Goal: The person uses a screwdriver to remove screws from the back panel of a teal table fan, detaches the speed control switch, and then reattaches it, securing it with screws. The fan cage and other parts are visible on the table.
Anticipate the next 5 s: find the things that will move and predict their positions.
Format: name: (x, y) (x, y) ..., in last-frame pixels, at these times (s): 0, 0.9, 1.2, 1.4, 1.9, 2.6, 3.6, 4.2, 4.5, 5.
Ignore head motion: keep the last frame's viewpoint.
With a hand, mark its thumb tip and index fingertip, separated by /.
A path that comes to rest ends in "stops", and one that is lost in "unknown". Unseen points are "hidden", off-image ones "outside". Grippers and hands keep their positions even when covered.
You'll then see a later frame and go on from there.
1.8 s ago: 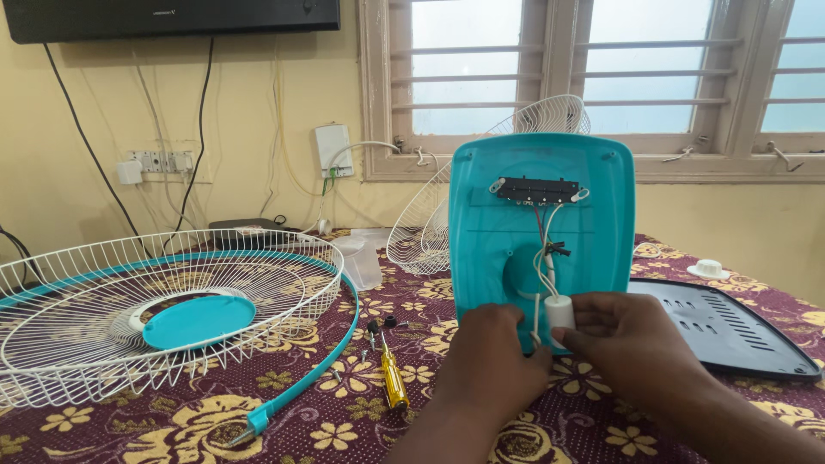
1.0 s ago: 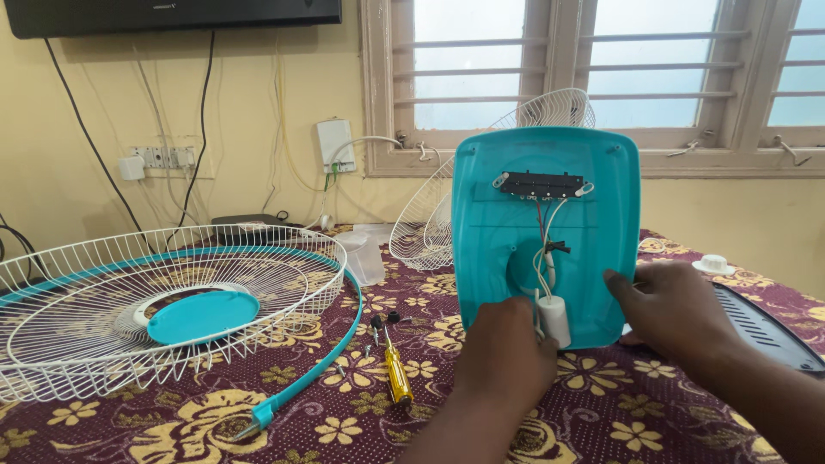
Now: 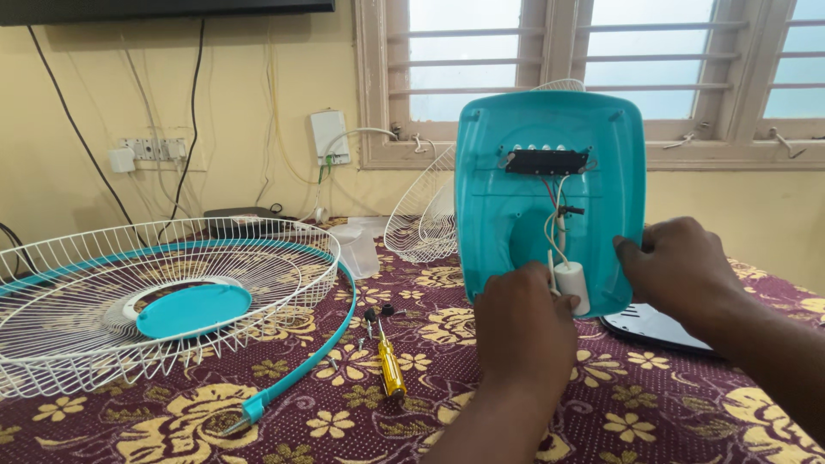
teal table fan body: (550, 201) (531, 217) (537, 218) (543, 214) (539, 226) (542, 224) (542, 227) (542, 227) (542, 227) (548, 226)
black speed switch with white buttons: (545, 162) (545, 162) (545, 162) (545, 162) (545, 162) (530, 183) (536, 183) (560, 200) (592, 226) (636, 254)
white cylindrical capacitor: (572, 287) (572, 287) (572, 287) (572, 287) (572, 287) (572, 287) (572, 287) (572, 287) (543, 309) (563, 311)
left hand: (574, 300)/(554, 299) (568, 287)/(549, 291) (566, 290)/(550, 299) (571, 289)/(551, 297) (569, 299)/(555, 301) (540, 233)/(524, 251) (499, 177)/(486, 179) (515, 216)/(487, 214) (551, 316)/(523, 324) (586, 319)/(553, 329)
right hand: (620, 243)/(628, 273) (601, 238)/(616, 259) (613, 233)/(620, 261) (616, 230)/(619, 260) (602, 206)/(644, 173) (535, 188)/(550, 171) (544, 183)/(558, 166) (585, 207)/(597, 184) (618, 254)/(635, 233) (629, 293)/(650, 276)

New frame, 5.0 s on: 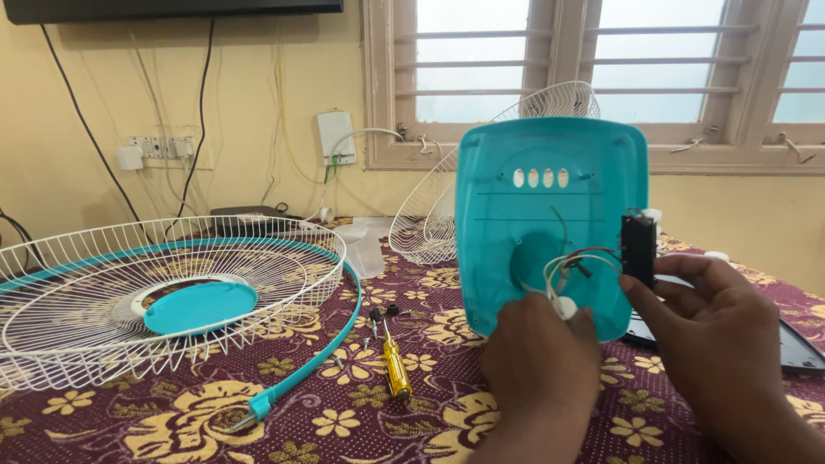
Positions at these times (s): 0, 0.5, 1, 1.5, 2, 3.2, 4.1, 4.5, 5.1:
teal table fan body: (552, 226) (554, 224) (551, 220) (556, 211) (563, 204) (560, 197) (544, 227) stops
black speed switch with white buttons: (638, 253) (647, 239) (651, 236) (657, 214) (665, 207) (660, 202) (583, 276) (549, 320) (519, 339)
white cylindrical capacitor: (565, 308) (584, 320) (600, 325) (601, 320) (572, 328) stops
left hand: (588, 318)/(554, 328) (600, 329)/(558, 339) (609, 346)/(576, 351) (610, 330)/(579, 338) (560, 351)/(518, 326) (476, 298)/(477, 288) (464, 321)/(454, 305) (469, 328)/(451, 297) (433, 333)/(424, 302)
right hand: (631, 293)/(652, 277) (623, 270)/(665, 237) (611, 249)/(676, 238) (617, 236)/(676, 222) (624, 229)/(676, 217) (625, 221)/(671, 210) (538, 300)/(569, 278) (502, 342)/(526, 306) (487, 371)/(503, 315)

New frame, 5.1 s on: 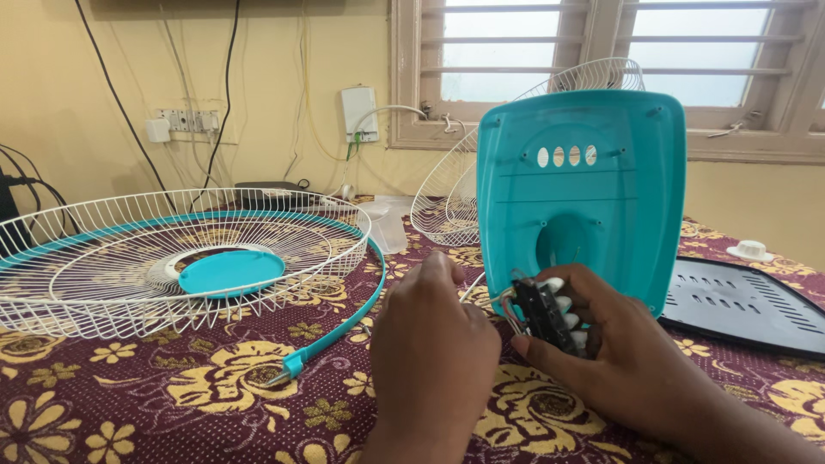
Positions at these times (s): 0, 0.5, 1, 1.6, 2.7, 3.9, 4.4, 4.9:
black speed switch with white buttons: (548, 317) (499, 307) (449, 312) (431, 310) (443, 312) (435, 332) stops
white cylindrical capacitor: (601, 310) (601, 310) (601, 310) (601, 310) (485, 358) hidden hidden hidden
left hand: (461, 308)/(452, 277) (445, 296)/(441, 294) (433, 322)/(422, 306) (441, 299)/(423, 302) (454, 296)/(434, 293) (564, 293)/(523, 236) (581, 319)/(552, 322) (577, 338)/(549, 355)
right hand: (513, 348)/(530, 294) (475, 325)/(510, 318) (461, 307)/(491, 311) (468, 336)/(483, 324) (491, 383)/(493, 337) (680, 315)/(688, 308) (653, 323)/(670, 324) (673, 321)/(681, 316)

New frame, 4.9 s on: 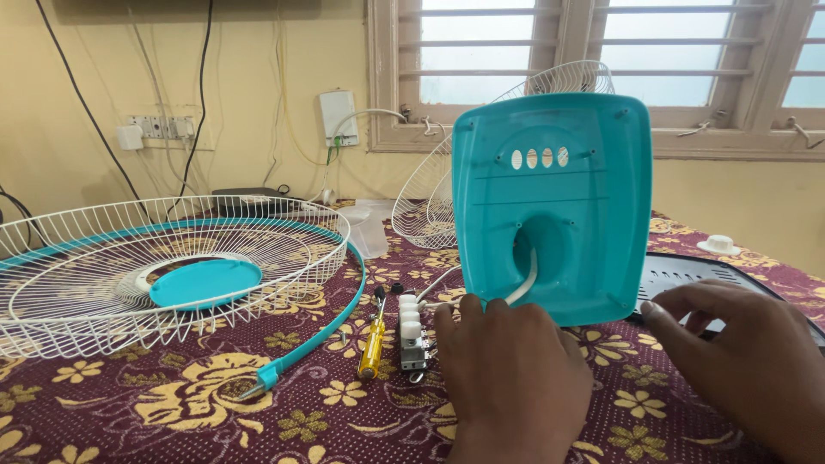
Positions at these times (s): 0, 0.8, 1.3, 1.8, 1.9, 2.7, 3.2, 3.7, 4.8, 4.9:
black speed switch with white buttons: (411, 335) (411, 335) (411, 335) (411, 335) (411, 335) (400, 331) (402, 323) (406, 318) (563, 358) (567, 372)
white cylindrical capacitor: hidden hidden hidden (496, 363) (496, 363) (497, 352) (500, 354) (517, 367) hidden hidden
left hand: (555, 336)/(529, 354) (548, 336)/(520, 357) (554, 334)/(526, 344) (449, 240)/(419, 212) (405, 254)/(381, 226) (438, 347)/(393, 266) (431, 340)/(397, 260) (445, 337)/(406, 272) (622, 361)/(545, 374) (635, 370)/(539, 355)
right hand: (649, 316)/(657, 310) (682, 341)/(702, 300) (687, 340)/(688, 333) (685, 314)/(693, 291) (665, 306)/(675, 289) (475, 364)/(491, 320) (473, 378)/(490, 324) (492, 380)/(493, 351) (608, 365)/(597, 327) (621, 372)/(611, 338)

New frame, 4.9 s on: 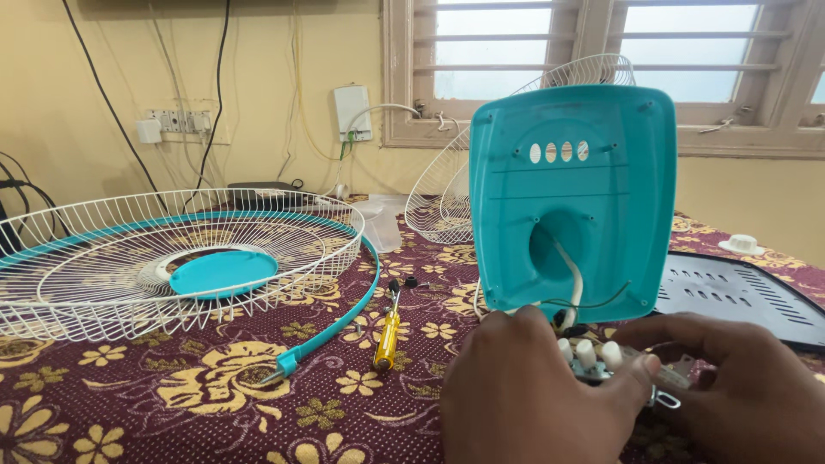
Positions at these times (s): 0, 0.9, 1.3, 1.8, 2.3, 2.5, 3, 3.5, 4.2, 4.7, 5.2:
black speed switch with white buttons: (590, 362) (589, 382) (589, 382) (589, 382) (589, 382) (589, 382) (589, 382) (589, 382) (560, 268) (520, 252) (486, 253)
white cylindrical capacitor: hidden hidden hidden (667, 388) (667, 388) (667, 388) (667, 388) (667, 388) (640, 366) (599, 289) (560, 298)
left hand: (655, 365)/(555, 349) (492, 293)/(493, 293) (484, 275)/(475, 291) (477, 268)/(473, 292) (478, 270)/(475, 298) (477, 270)/(476, 296) (477, 277)/(472, 292) (569, 306)/(533, 302) (582, 286)/(547, 298) (518, 231)/(517, 263) (474, 227)/(487, 264)
right hand: (637, 370)/(626, 336) (520, 337)/(524, 307) (525, 328)/(510, 329) (535, 324)/(543, 328) (573, 320)/(576, 321) (576, 320)/(578, 318) (576, 309)/(579, 314) (688, 271)/(704, 278) (623, 355)/(637, 339) (591, 304)/(609, 276) (548, 315)/(541, 279)

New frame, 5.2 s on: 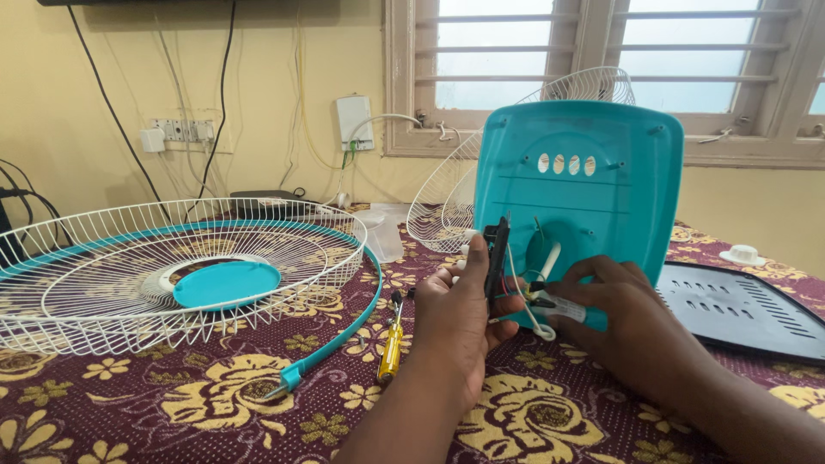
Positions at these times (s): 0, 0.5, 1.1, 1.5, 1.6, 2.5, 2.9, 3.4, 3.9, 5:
black speed switch with white buttons: (492, 264) (492, 264) (517, 221) (568, 192) (570, 191) (584, 190) (589, 182) (591, 181) (585, 176) (576, 166)
left hand: (477, 236)/(490, 273) (473, 237)/(496, 264) (507, 195)/(505, 228) (566, 164)/(554, 200) (565, 162)/(553, 201) (579, 173)/(568, 190) (591, 179)/(573, 184) (557, 183)/(534, 176) (524, 168)/(505, 164) (533, 169)/(517, 160)
right hand: (551, 324)/(544, 288) (541, 320)/(540, 290) (564, 295)/(585, 255) (574, 284)/(580, 249) (571, 283)/(572, 255) (607, 264)/(598, 237) (622, 187)/(622, 174) (628, 188)/(635, 181) (622, 181)/(629, 175) (607, 171)/(618, 166)

